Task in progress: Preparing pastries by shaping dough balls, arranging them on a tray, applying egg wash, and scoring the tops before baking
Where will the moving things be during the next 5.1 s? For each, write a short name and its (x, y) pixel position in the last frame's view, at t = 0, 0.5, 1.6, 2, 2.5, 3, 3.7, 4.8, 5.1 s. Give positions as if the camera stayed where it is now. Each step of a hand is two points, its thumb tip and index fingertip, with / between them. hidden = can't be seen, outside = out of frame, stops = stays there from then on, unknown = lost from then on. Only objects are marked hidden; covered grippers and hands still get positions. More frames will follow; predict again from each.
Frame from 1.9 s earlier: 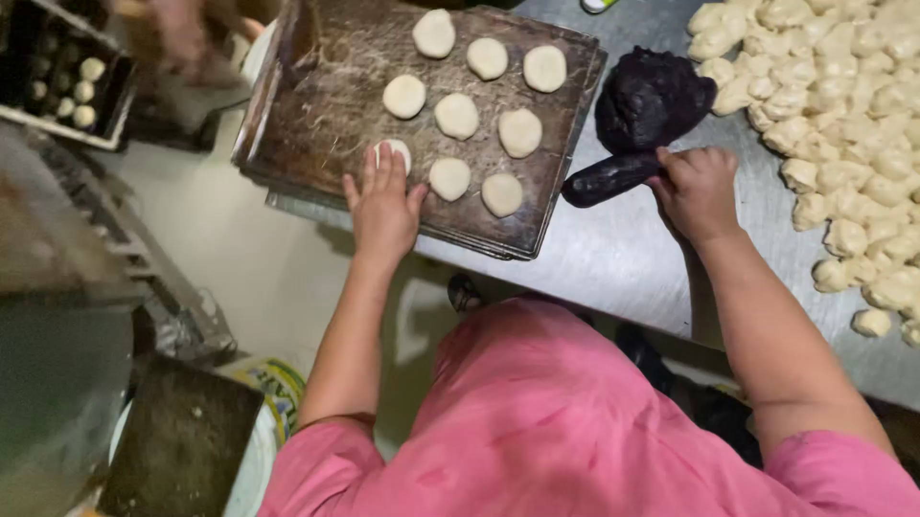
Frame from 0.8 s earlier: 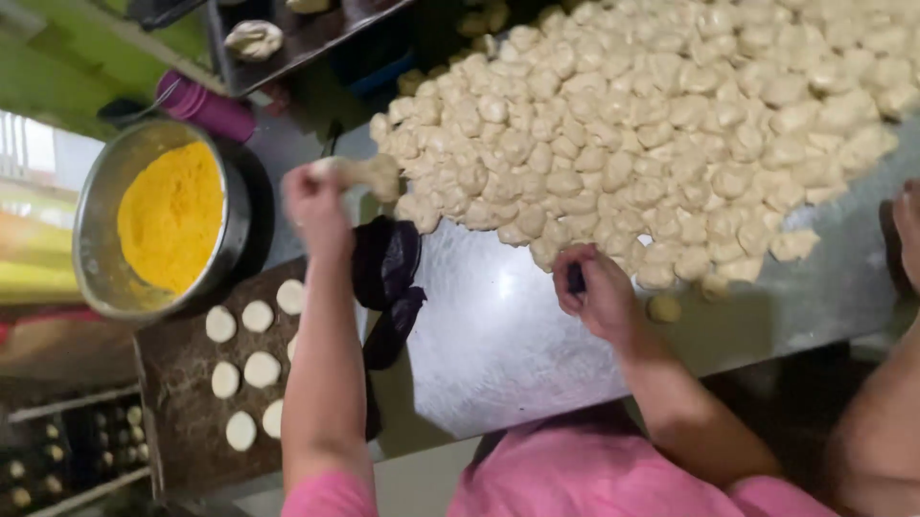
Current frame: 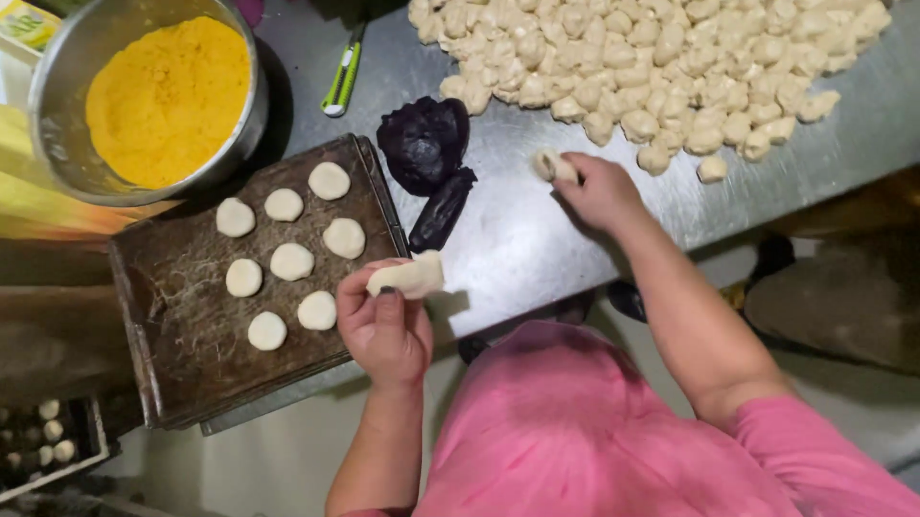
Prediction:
dark purple filling log: (441, 211) (441, 211) (441, 211) (441, 211) (441, 211) (440, 224) (486, 204) (536, 261) (574, 200)
pale dough piece: (407, 276) (515, 253) (519, 253) (520, 257) (509, 264) (418, 308) (223, 354) stops
small purple filling piece: (573, 197) (529, 259) hidden hidden hidden hidden hidden hidden hidden
left hand: (394, 287)/(378, 277) (509, 262)/(508, 240) (512, 267)/(507, 260) (513, 261)/(512, 256) (502, 267)/(478, 246) (422, 313)/(397, 291) (420, 274)/(391, 247) (526, 278)/(508, 249) (552, 188)/(536, 148)
right hand: (551, 183)/(558, 157) (537, 264)/(514, 241) (531, 256)/(540, 254) (527, 265)/(534, 265) (478, 196)/(468, 196) (443, 245)/(427, 225) (448, 191)/(468, 123) (578, 264)/(570, 238) (592, 233)/(602, 200)

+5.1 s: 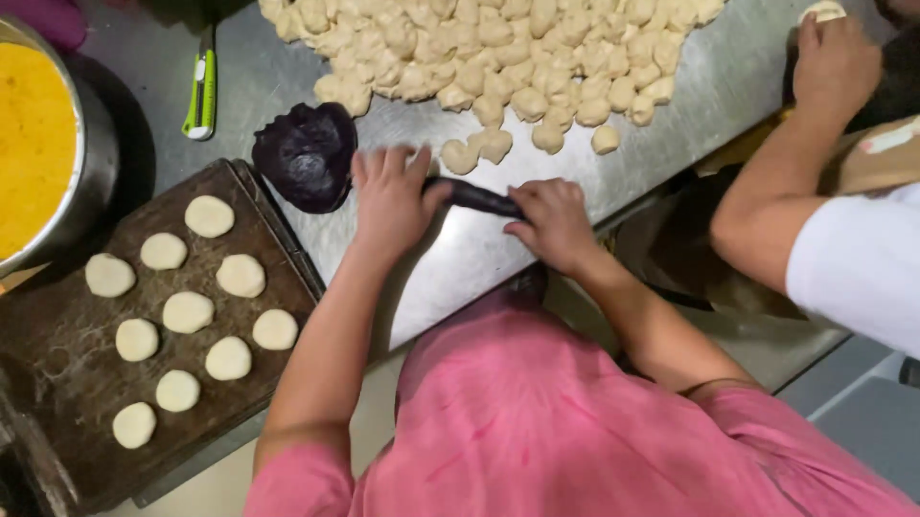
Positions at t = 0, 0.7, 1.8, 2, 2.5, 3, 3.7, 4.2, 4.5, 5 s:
dark purple filling log: (479, 198) (454, 193) (454, 193) (454, 193) (454, 193) (454, 193) (450, 190) (445, 195) stops
pale dough piece: (459, 155) (418, 206) (408, 302) (403, 297) (430, 269) (372, 267) (435, 312) (108, 482) (85, 452) (94, 461)
pale dough piece: (492, 144) (492, 144) (492, 144) (492, 144) (492, 144) (492, 144) (492, 144) (492, 144) (492, 144) (482, 161)
small purple filling piece: hidden hidden hidden hidden hidden hidden hidden (579, 170) (550, 218) (594, 207)
left hand: (452, 191)/(428, 151) (418, 219)/(403, 197) (398, 311)/(398, 286) (393, 290)/(400, 276) (427, 277)/(428, 270) (385, 280)/(370, 258) (424, 307)/(409, 288) (112, 496)/(79, 488) (141, 437)/(88, 436) (499, 193)/(487, 170)
right hand: (502, 228)/(506, 193) (536, 194)/(530, 169) (407, 293)/(405, 283) (423, 320)/(392, 281) (437, 273)/(440, 274) (365, 268)/(357, 219) (501, 215)/(501, 184) (569, 171)/(568, 163) (540, 219)/(536, 205) (587, 210)/(584, 193)

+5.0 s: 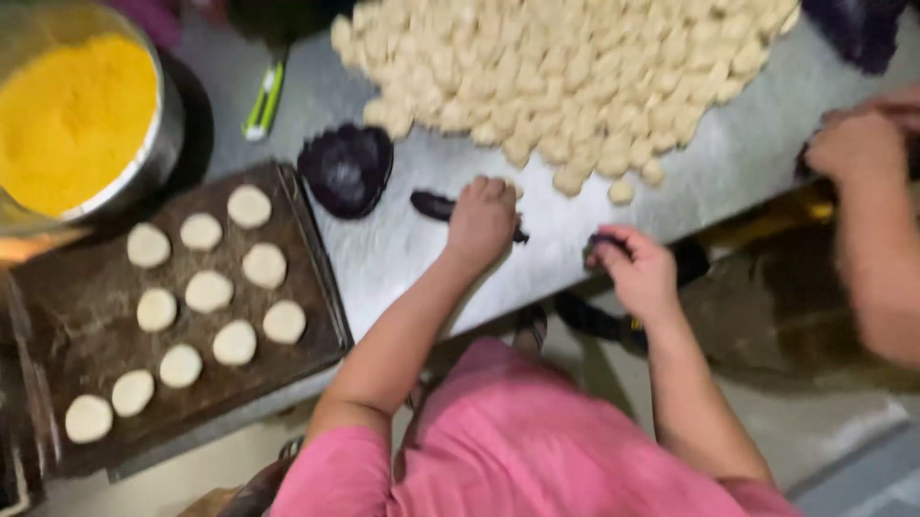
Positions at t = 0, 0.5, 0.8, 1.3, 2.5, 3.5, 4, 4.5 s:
dark purple filling log: (448, 211) (448, 211) (448, 211) (448, 211) (470, 210) (458, 211) stops
pale dough piece: (506, 191) (536, 246) (487, 264) (445, 295) (444, 283) (104, 328) stops
pale dough piece: hidden hidden hidden hidden hidden (372, 114) (330, 14) (376, 298)
small purple filling piece: (605, 246) (533, 243) (487, 265) hidden hidden hidden hidden hidden
small purple filling piece: hidden hidden hidden hidden hidden (578, 246) (582, 185) (525, 251)
left hand: (517, 222)/(510, 200) (535, 252)/(548, 221) (471, 268)/(470, 258) (435, 298)/(436, 302) (441, 284)/(428, 276) (409, 150)/(394, 128) (305, 24)/(305, 17) (384, 261)/(378, 272)
right hand: (599, 248)/(597, 231) (531, 243)/(530, 228) (504, 299)/(480, 241) (444, 292)/(458, 296) (508, 240)/(510, 212) (570, 249)/(570, 229) (573, 193)/(567, 177) (521, 254)/(512, 239)

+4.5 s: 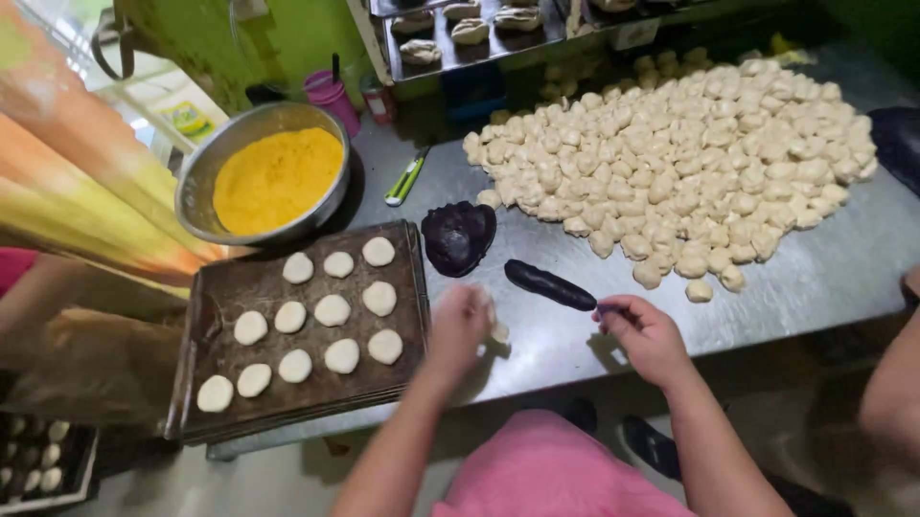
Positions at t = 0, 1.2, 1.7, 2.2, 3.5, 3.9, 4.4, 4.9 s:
pale dough piece: (490, 316) (495, 348) (497, 353) (498, 338) (205, 328) stops
pale dough piece: hidden hidden hidden hidden hidden hidden (500, 170) (501, 277)
small purple filling piece: (609, 314) (488, 345) hidden hidden hidden hidden hidden hidden
small purple filling piece: hidden hidden hidden hidden hidden (646, 274) (600, 209) (502, 294)
left hand: (489, 300)/(481, 309) (478, 347)/(465, 327) (495, 355)/(493, 356) (493, 337)/(491, 337) (225, 328)/(203, 322) (412, 230)/(397, 206) (497, 188)/(489, 179) (501, 309)/(499, 280)
right hand: (606, 316)/(599, 303) (511, 355)/(481, 330) (502, 354)/(503, 355) (500, 341)/(507, 340) unknown

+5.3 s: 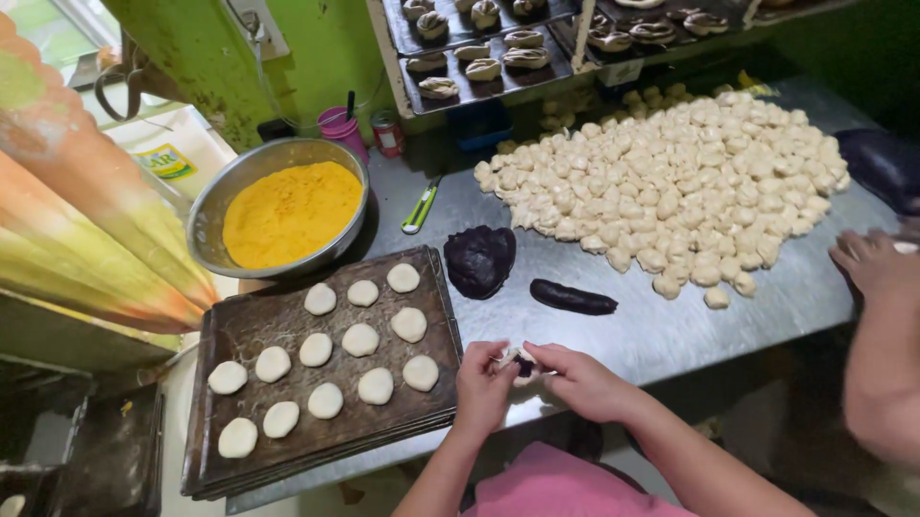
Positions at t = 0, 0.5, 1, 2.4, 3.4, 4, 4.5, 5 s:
pale dough piece: (519, 362) (547, 397) (539, 385) (531, 361) (273, 307) stops
pale dough piece: hidden hidden hidden hidden hidden (514, 169) (540, 333) (548, 365)
small purple filling piece: (523, 366) (551, 396) hidden hidden hidden hidden hidden hidden
small purple filling piece: hidden hidden hidden hidden (658, 348) (657, 311) (597, 299) (552, 361)
left hand: (515, 367)/(507, 342) (546, 391)/(540, 381) (550, 390)/(541, 375) (530, 364)/(516, 351) (366, 271)/(339, 256) (523, 174)/(518, 172) (548, 341)/(548, 337) (539, 367)/(542, 352)
right hand: (550, 380)/(524, 346) (566, 409)/(542, 369) (550, 373)/(553, 373) (597, 317)/(599, 293) (654, 351)/(653, 332) (655, 315)/(645, 308) (599, 306)/(576, 280) (553, 367)/(541, 356)

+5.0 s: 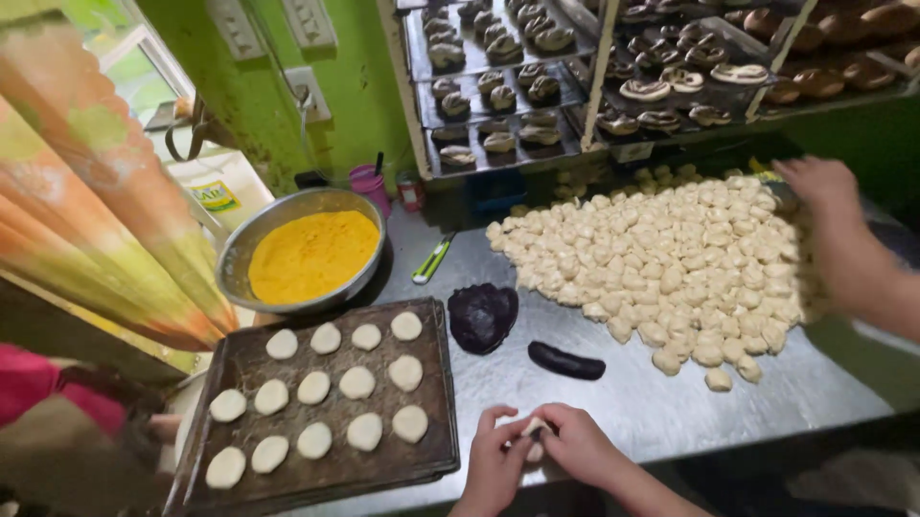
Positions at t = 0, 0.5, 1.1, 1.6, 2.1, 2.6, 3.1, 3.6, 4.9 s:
pale dough piece: (535, 438) (544, 431) (532, 434) (527, 437) (534, 428) (535, 429) (537, 431) (513, 423) (236, 363)
left hand: (525, 439)/(530, 423) (542, 434)/(544, 435) (524, 451)/(520, 434) (535, 441)/(530, 440) (551, 460)/(526, 427) outside/(513, 495) (538, 427)/(518, 412) (511, 415)/(503, 396) (353, 370)/(346, 339)
right hand: (540, 440)/(529, 427) (545, 431)/(546, 432) (555, 437)/(549, 427) (539, 438)/(536, 434) (560, 452)/(535, 414) (487, 417)/(474, 377) (615, 461)/(611, 424) (607, 447)/(609, 413) (375, 374)/(394, 332)

